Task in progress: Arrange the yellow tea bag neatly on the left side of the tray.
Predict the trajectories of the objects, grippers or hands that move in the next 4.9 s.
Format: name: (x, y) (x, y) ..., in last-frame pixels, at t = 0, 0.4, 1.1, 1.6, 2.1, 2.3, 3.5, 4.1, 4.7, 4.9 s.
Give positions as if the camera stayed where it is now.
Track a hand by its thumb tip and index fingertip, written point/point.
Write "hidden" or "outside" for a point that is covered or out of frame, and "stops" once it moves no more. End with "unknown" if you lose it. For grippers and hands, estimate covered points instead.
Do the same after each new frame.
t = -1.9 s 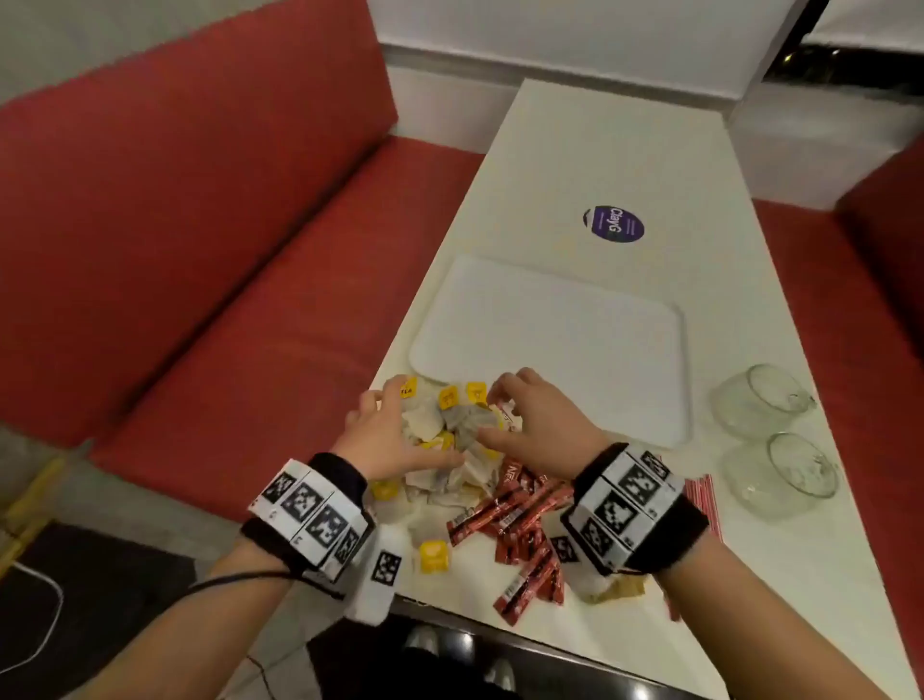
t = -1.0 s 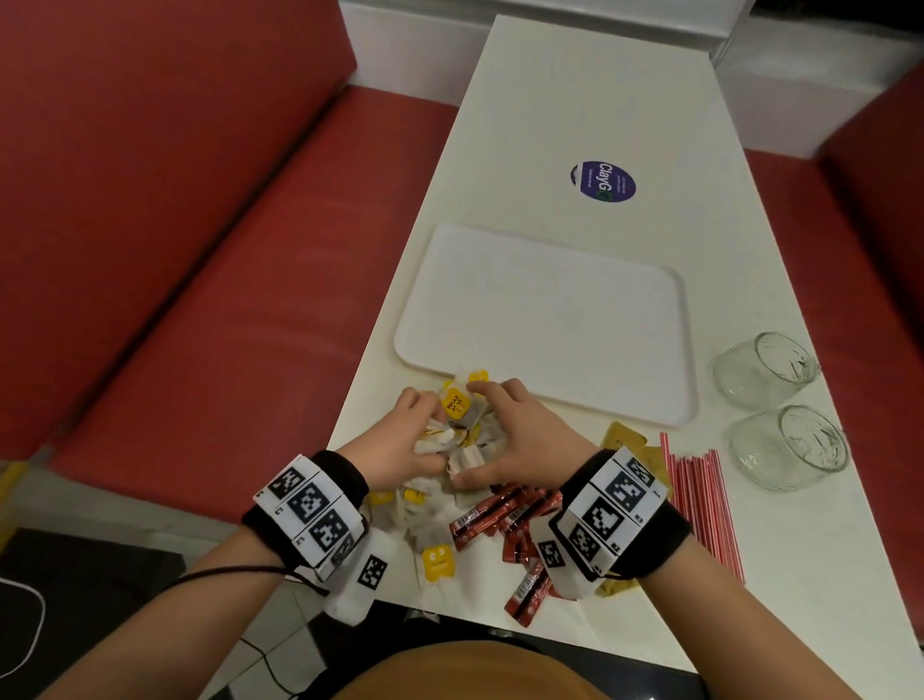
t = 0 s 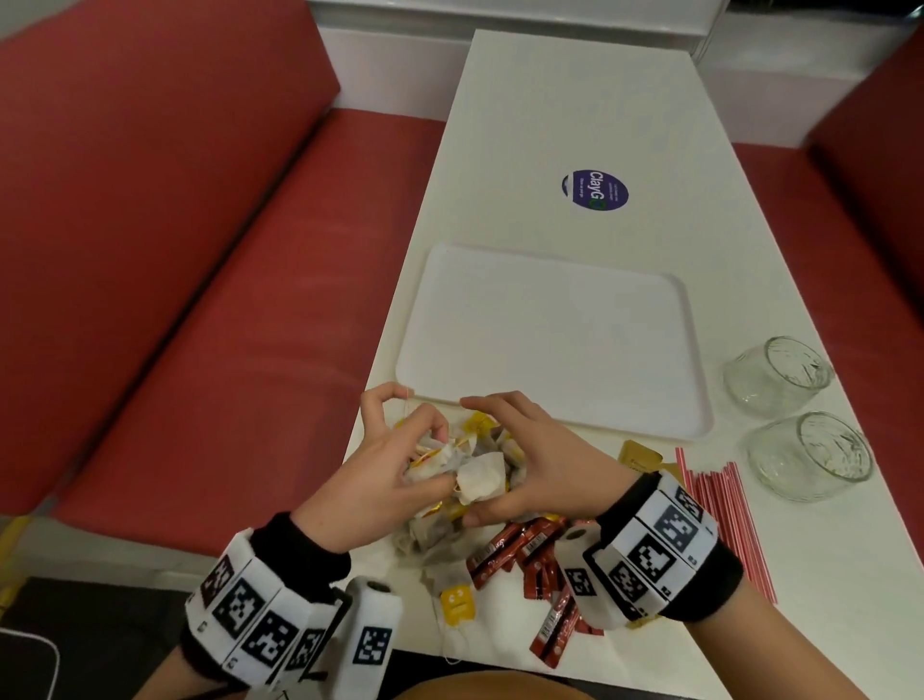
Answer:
bunch of yellow-tagged tea bags: (462, 465) (467, 460) (470, 375) (478, 276) (460, 294) (463, 289) (429, 297) (436, 283) (436, 278) (435, 273)
yellow-tagged tea bag: hidden hidden hidden hidden hidden hidden (492, 284) (492, 283) (477, 266) (473, 262)
left hand: (457, 474)/(448, 444) (486, 458)/(467, 437) (486, 348)/(509, 353) (486, 263)/(506, 269) (456, 279)/(478, 280) (461, 276)/(479, 276) (437, 286)/(435, 272) (463, 273)/(455, 263) (471, 263)/(464, 269) (467, 261)/(459, 265)
right hand: (462, 519)/(456, 396) (470, 519)/(470, 394) (463, 378)/(459, 345) (470, 283)/(467, 261) (497, 285)/(506, 259) (475, 322)/(486, 292) (487, 268)/(477, 257) (491, 274)/(487, 261) (482, 253)/(481, 251) (478, 254)/(481, 251)

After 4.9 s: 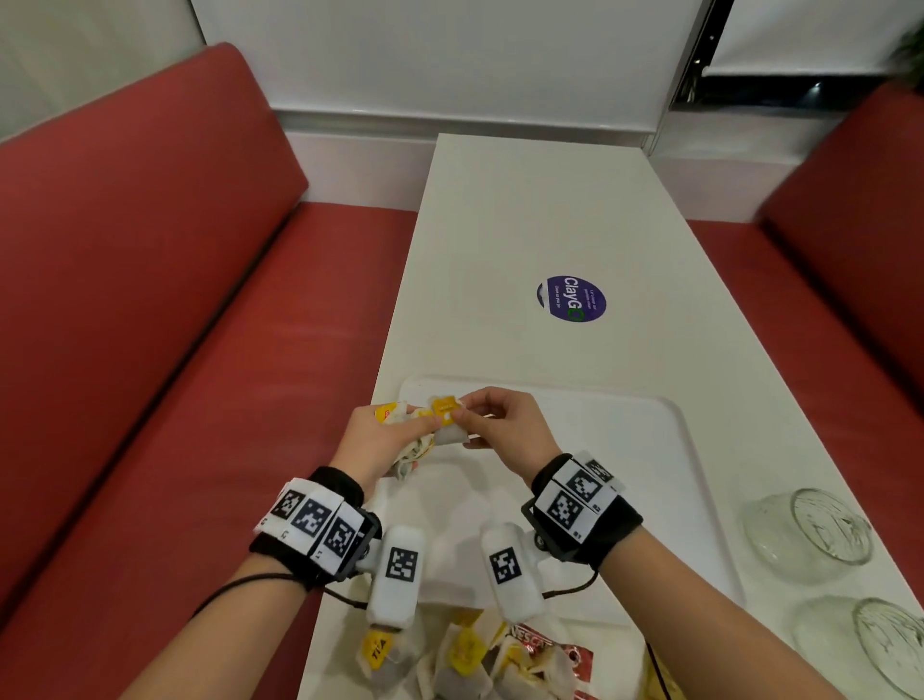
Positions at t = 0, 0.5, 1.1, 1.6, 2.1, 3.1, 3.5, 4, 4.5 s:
bunch of yellow-tagged tea bags: (404, 437) (417, 395) (405, 377) (395, 382) (381, 388) (393, 441) (403, 442) (401, 428) (399, 441)
yellow-tagged tea bag: (448, 419) (446, 395) (428, 378) stops
yellow-tagged tea bag: hidden hidden hidden hidden hidden (443, 489) (443, 489) (443, 489) (439, 469)
left hand: (441, 420)/(432, 423) (440, 391)/(421, 396) (423, 372)/(406, 377) (413, 377)/(400, 384) (401, 382)/(390, 390) (420, 402)/(419, 405) (440, 421)/(434, 420) (438, 425)/(423, 413) (435, 430)/(424, 422)
right hand: (453, 411)/(457, 412) (452, 394)/(455, 389) (433, 376)/(438, 370) (434, 371)/(447, 357) (435, 384)/(432, 384) (454, 404)/(463, 402) (449, 415)/(448, 410) (454, 440)/(467, 444) (445, 478)/(467, 472)

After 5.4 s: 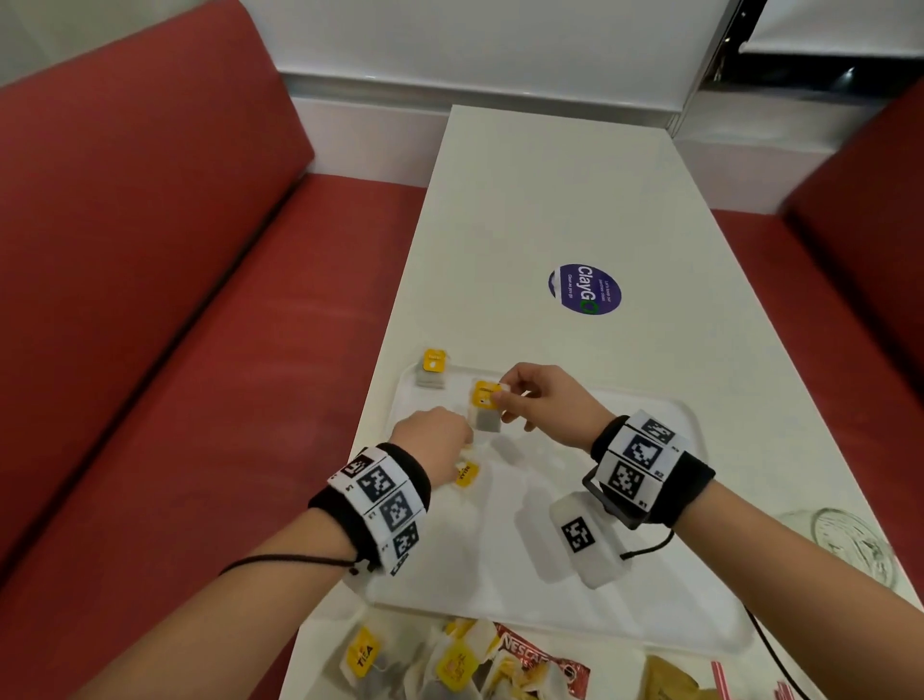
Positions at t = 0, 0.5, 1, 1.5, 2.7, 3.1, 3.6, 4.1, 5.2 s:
bunch of yellow-tagged tea bags: (412, 423) (421, 416) (452, 424) (459, 431) (450, 422) (435, 430) (410, 379) (414, 429) (432, 419)
yellow-tagged tea bag: (487, 404) (481, 389) (467, 371) (462, 366) stops
yellow-tagged tea bag: (465, 471) (446, 419) hidden hidden hidden hidden (435, 378) (451, 404) (488, 393)
left hand: (454, 460)/(470, 433) (447, 428)/(436, 418) (453, 427)/(450, 427) (446, 430)/(453, 435) (437, 420)/(448, 424) (419, 426)/(432, 431) (441, 383)/(438, 381) (453, 402)/(461, 396) (468, 414)/(463, 408)
right hand: (493, 393)/(498, 398) (486, 377)/(492, 378) (475, 369)/(474, 364) (471, 359)/(471, 356) (470, 351)/(472, 355) (476, 377)/(478, 379) (465, 358)/(466, 365) (460, 406)/(465, 407) (491, 389)/(495, 394)

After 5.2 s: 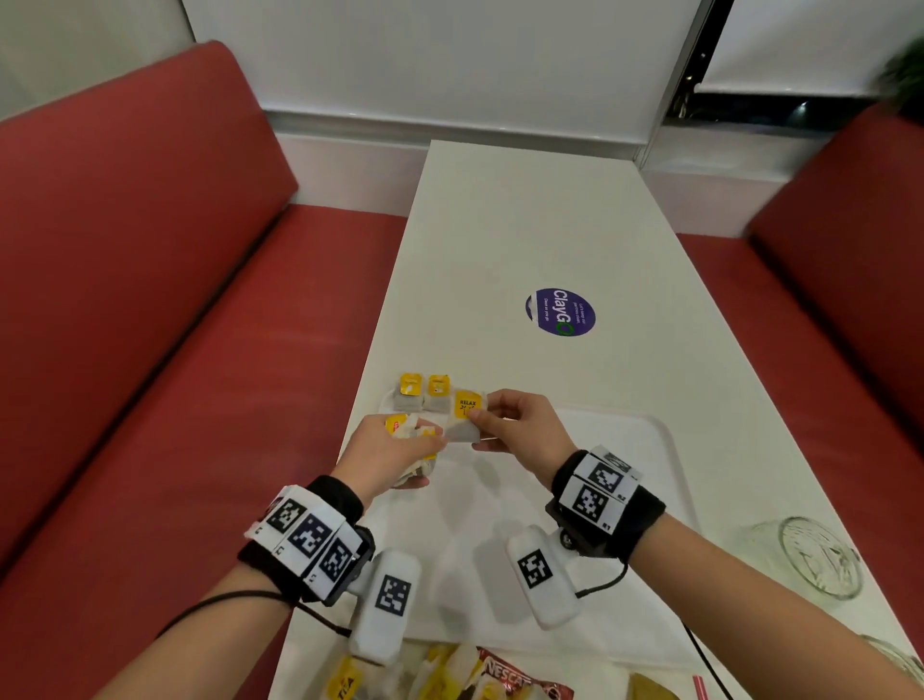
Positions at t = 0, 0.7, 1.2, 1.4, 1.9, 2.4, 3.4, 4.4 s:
bunch of yellow-tagged tea bags: (411, 442) (426, 430) (412, 429) (401, 423) (389, 422) (379, 457) (359, 485) (363, 416)
yellow-tagged tea bag: (466, 414) (464, 397) (467, 394) stops
yellow-tagged tea bag: hidden hidden hidden hidden hidden hidden (420, 450) (409, 424)
left hand: (447, 436)/(442, 430) (442, 443)/(439, 431) (433, 440)/(432, 430) (427, 430)/(423, 420) (424, 399)/(420, 405) (408, 421)/(418, 423) (413, 454)/(405, 453) (394, 424)/(389, 430)
right hand: (469, 411)/(473, 415) (467, 391)/(473, 389) (469, 394)/(482, 377) (463, 422)/(460, 414) (440, 408)/(438, 406) (398, 459)/(406, 450) (422, 449)/(421, 449) (417, 420)/(422, 427)

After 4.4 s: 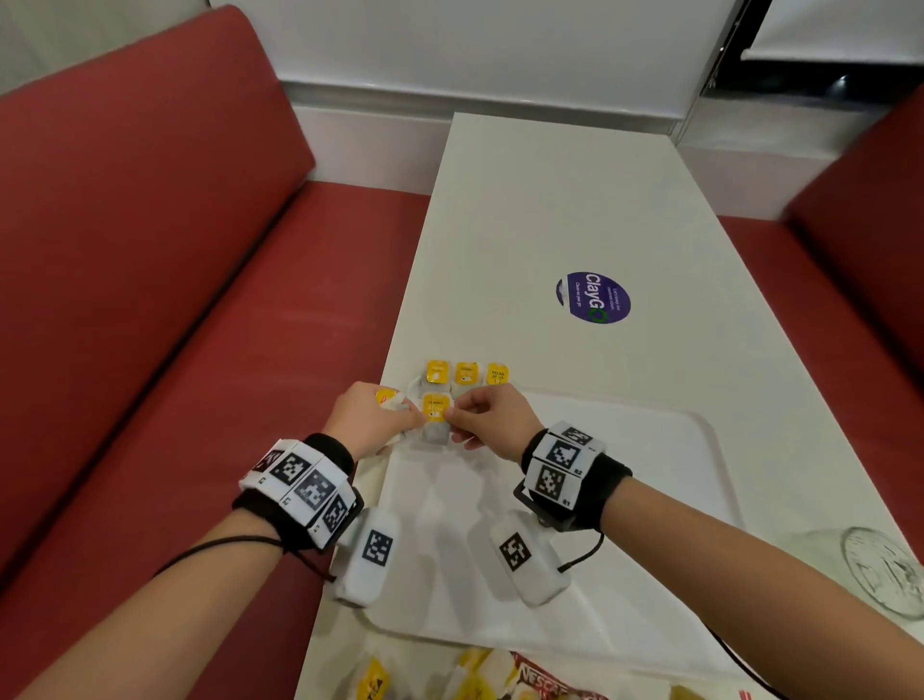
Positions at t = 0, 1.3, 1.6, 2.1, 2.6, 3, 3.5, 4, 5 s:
bunch of yellow-tagged tea bags: (390, 406) (385, 381) (383, 435) (433, 526) (435, 582) (407, 565) (406, 512) (418, 432) (431, 388)
yellow-tagged tea bag: hidden hidden hidden hidden (424, 546) (473, 502) (475, 476) (461, 429) (464, 404)
left hand: (422, 414)/(417, 420) (415, 386)/(400, 395) (419, 391)/(432, 397) (444, 447)/(490, 473) (402, 445)/(491, 511) (448, 491)/(454, 505) (464, 480)/(455, 491) (458, 420)/(446, 422) (454, 387)/(441, 386)
right hand: (446, 410)/(452, 419) (444, 412)/(440, 403) (423, 433)/(422, 425) (449, 535)/(442, 485) (448, 544)/(444, 545) (480, 486)/(472, 497) (480, 456)/(482, 467) (477, 421)/(481, 428) (483, 407)/(480, 409)

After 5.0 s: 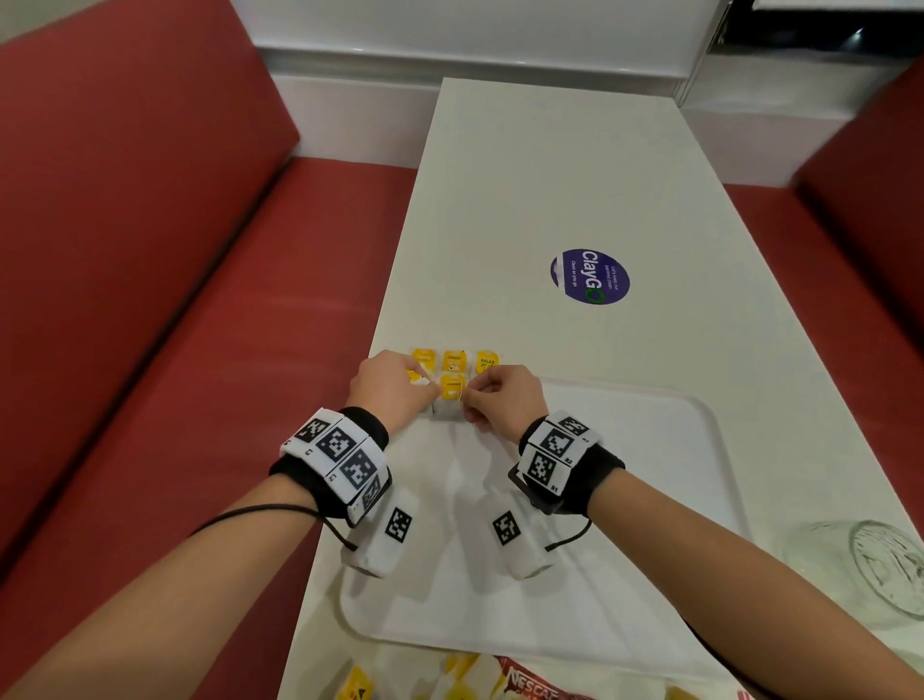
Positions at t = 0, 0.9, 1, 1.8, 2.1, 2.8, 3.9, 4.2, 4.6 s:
bunch of yellow-tagged tea bags: (416, 380) (414, 551) (418, 558) (405, 597) (397, 590) (404, 552) (424, 491) (438, 444) hidden
yellow-tagged tea bag: hidden hidden hidden (464, 530) (461, 524) (465, 517) (486, 473) (483, 435) (487, 391)
left hand: (439, 378)/(427, 377) (411, 447)/(441, 518) (411, 455)/(452, 517) (440, 529)/(438, 520) (441, 518)/(427, 525) (447, 505)/(442, 502) (476, 467)/(470, 471) (474, 431)/(464, 432) (474, 386)/(468, 384)
right hand: (471, 398)/(468, 400) (404, 577)/(416, 537) (404, 595)/(418, 544) (475, 534)/(453, 536) (456, 553)/(446, 493) (457, 551)/(437, 479) (496, 473)/(500, 465) (494, 433)/(506, 433) (495, 396)/(511, 390)

